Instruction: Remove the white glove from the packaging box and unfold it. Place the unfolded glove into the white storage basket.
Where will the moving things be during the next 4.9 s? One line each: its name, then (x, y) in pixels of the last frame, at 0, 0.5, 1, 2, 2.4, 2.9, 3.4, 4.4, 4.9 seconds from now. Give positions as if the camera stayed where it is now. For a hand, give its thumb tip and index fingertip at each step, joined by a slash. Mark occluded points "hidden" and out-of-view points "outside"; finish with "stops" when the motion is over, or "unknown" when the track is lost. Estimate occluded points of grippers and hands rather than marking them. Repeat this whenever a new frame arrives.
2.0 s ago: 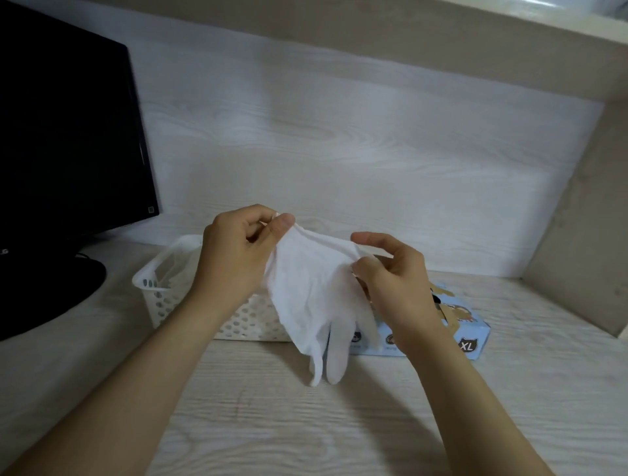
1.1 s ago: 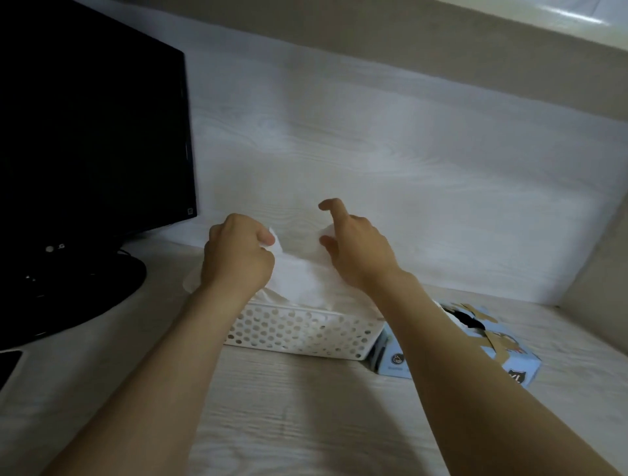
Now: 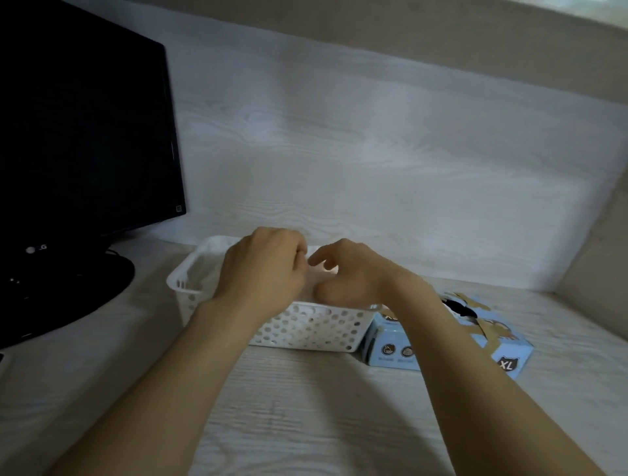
white disposable glove: (310, 283) (343, 284) (343, 284) (343, 284) (343, 284) (343, 284) (343, 284) hidden hidden
white disposable glove: hidden (418, 299) (409, 298) (424, 297) (417, 290) (400, 286) (396, 309) (359, 280) (312, 257)
left hand: (301, 249)/(304, 255) (389, 307)/(381, 302) (409, 325)/(394, 319) (448, 344)/(409, 306) (390, 291)/(392, 286) (369, 265)/(381, 261) (346, 250)/(362, 242) (311, 207)/(308, 239) (259, 214)/(255, 208)
right hand: (318, 288)/(308, 259) (427, 302)/(422, 279) (418, 295)/(411, 297) (453, 254)/(460, 252) (441, 264)/(420, 264) (398, 285)/(409, 241) (425, 273)/(400, 277) (404, 250)/(397, 273) (350, 210)/(352, 226)

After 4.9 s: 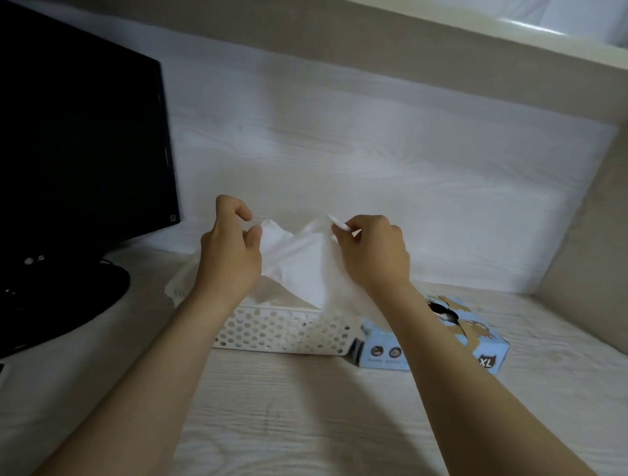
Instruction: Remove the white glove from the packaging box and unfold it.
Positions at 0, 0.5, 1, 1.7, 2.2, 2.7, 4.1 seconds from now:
white disposable glove: (302, 265) (285, 279) (288, 280) (261, 275) stops
white disposable glove: hidden hidden hidden hidden (391, 302) (404, 291) (392, 291)
left hand: (252, 225)/(248, 219) (234, 257)/(245, 240) (265, 290)/(265, 270) (336, 276)/(340, 274) (378, 321)/(373, 317) (399, 336)/(385, 320) (372, 279)/(371, 278)
right hand: (338, 219)/(340, 235) (320, 246)/(315, 224) (290, 307)/(287, 262) (373, 283)/(353, 264) (396, 298)/(396, 295) (423, 269)/(416, 271) (405, 266)/(410, 266)

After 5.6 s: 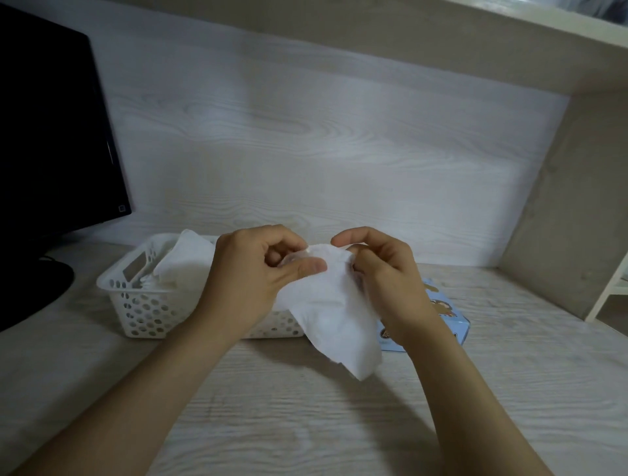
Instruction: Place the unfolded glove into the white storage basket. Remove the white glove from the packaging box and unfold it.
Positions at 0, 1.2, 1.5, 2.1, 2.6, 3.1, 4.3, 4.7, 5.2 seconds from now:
white disposable glove: (334, 304) (214, 239) (193, 244) (194, 254) (213, 260) stops
white disposable glove: hidden hidden hidden hidden hidden (358, 280) (373, 272) (355, 270) (342, 262)
left hand: (323, 260)/(307, 252) (211, 199)/(188, 197) (182, 212)/(172, 209) (202, 261)/(189, 279) (235, 237)/(236, 249) (319, 283)/(322, 279) (351, 311)/(346, 307) (356, 296)/(342, 288) (340, 262)/(341, 265)
right hand: (354, 258)/(332, 250) (280, 193)/(301, 206) (246, 219)/(280, 221) (261, 276)/(264, 258) (264, 258)/(259, 254) (357, 294)/(354, 255) (405, 232)/(414, 252) (384, 255)/(368, 239) (355, 252)/(339, 254)

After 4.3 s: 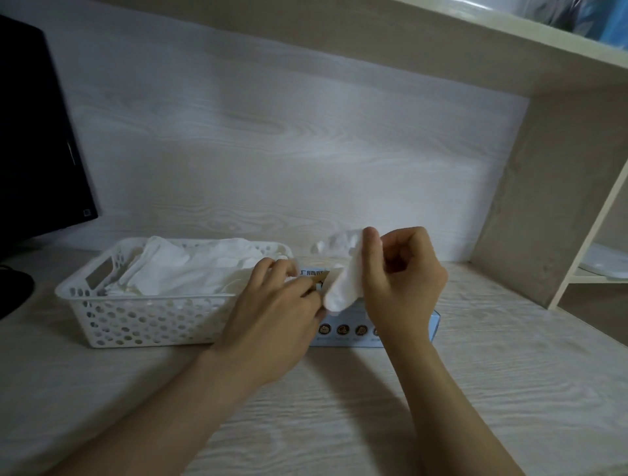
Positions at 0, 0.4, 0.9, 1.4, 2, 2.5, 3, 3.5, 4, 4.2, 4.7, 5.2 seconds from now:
white disposable glove: (345, 270) (328, 269) (314, 261) (318, 267) (299, 329) (300, 316) (268, 259) (228, 252) (220, 279) (208, 269) (170, 270) (170, 270)
left hand: (325, 310)/(321, 306) (328, 295)/(315, 288) (310, 262)/(312, 265) (285, 246)/(292, 254) (287, 259)/(291, 254) (246, 227)/(252, 249) (211, 204)/(211, 210) (162, 218)/(174, 236) (156, 249)/(188, 234) (190, 272)/(197, 273) (208, 234)/(209, 239) (305, 304)/(300, 292)
right hand: (375, 231)/(384, 250) (357, 253)/(340, 238) (326, 251)/(312, 253) (364, 262)/(350, 278) (297, 293)/(300, 267) (330, 297)/(326, 304) (331, 232)/(322, 241) (252, 204)/(267, 203) (219, 230)/(224, 220) (206, 285)/(227, 240) (223, 248)/(233, 228) (328, 288)/(340, 271)

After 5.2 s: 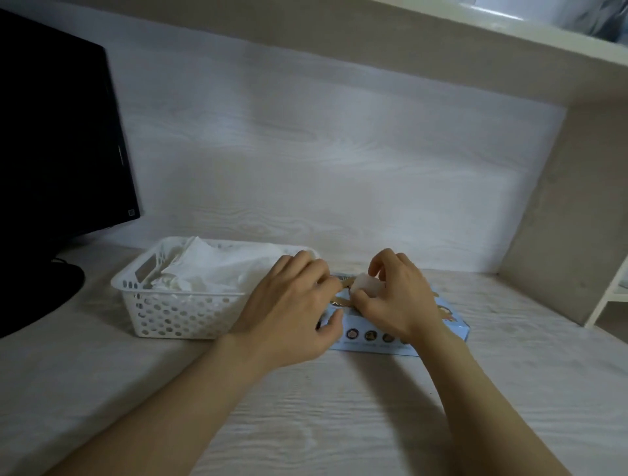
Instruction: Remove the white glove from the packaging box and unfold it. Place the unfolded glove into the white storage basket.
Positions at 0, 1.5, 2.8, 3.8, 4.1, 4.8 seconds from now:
white disposable glove: (365, 286) (365, 274) (340, 316) (317, 298) (290, 278) (244, 254)
left hand: (336, 308)/(331, 296) (350, 276)/(349, 264) (331, 264)/(325, 271) (280, 225)/(282, 230) (239, 208)/(240, 244) (199, 201)/(184, 213)
right hand: (357, 293)/(370, 277) (387, 240)/(371, 251) (355, 277)/(342, 263) (350, 269)/(338, 279) (346, 250)/(337, 258) (271, 208)/(285, 219)

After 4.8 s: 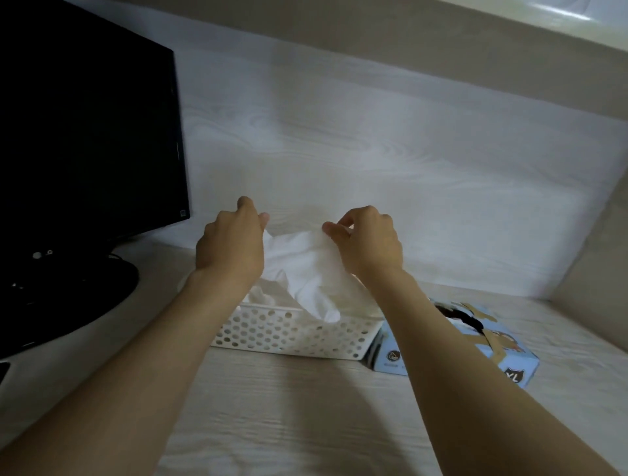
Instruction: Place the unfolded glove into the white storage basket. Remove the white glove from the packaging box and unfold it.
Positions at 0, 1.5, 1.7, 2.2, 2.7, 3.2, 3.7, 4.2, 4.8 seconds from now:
white disposable glove: (304, 267) (337, 292) stops
white disposable glove: hidden hidden (424, 310) (425, 304) (427, 299) (422, 312) (419, 305) (424, 316) (404, 337)
left hand: (261, 209)/(244, 220) (399, 295)/(385, 299) (420, 320)/(398, 320) (422, 330)/(390, 321) (420, 331)/(388, 326) (433, 335)/(406, 310) (391, 275)/(400, 246) (392, 289)/(396, 289) (389, 286)/(392, 263)
right hand: (329, 220)/(340, 231) (421, 297)/(403, 276) (432, 305)/(437, 289) (417, 297)/(412, 304) (455, 267)/(452, 278) (447, 259)/(444, 283) (422, 282)/(407, 283) (430, 296)/(435, 304) (403, 314)/(402, 294)

